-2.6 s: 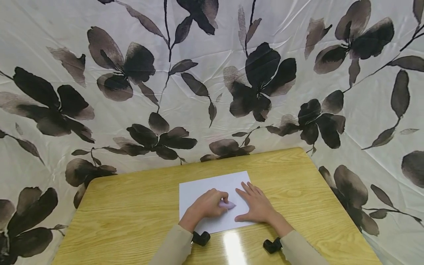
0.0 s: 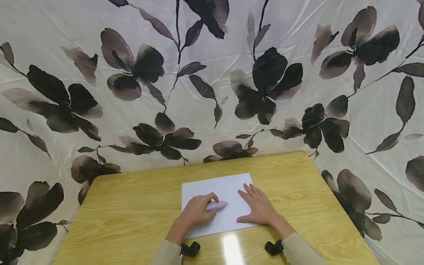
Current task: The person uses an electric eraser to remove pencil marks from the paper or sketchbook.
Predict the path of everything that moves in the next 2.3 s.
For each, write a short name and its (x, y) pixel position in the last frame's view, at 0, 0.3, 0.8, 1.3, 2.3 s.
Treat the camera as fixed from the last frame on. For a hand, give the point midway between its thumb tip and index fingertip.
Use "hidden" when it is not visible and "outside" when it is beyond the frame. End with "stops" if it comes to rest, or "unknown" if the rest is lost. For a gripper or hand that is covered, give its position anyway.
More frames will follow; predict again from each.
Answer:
lilac electric eraser: (216, 205) (194, 202) (173, 204) (170, 206) (171, 207)
left hand: (210, 204) (191, 200) (168, 203) (164, 204) (166, 206)

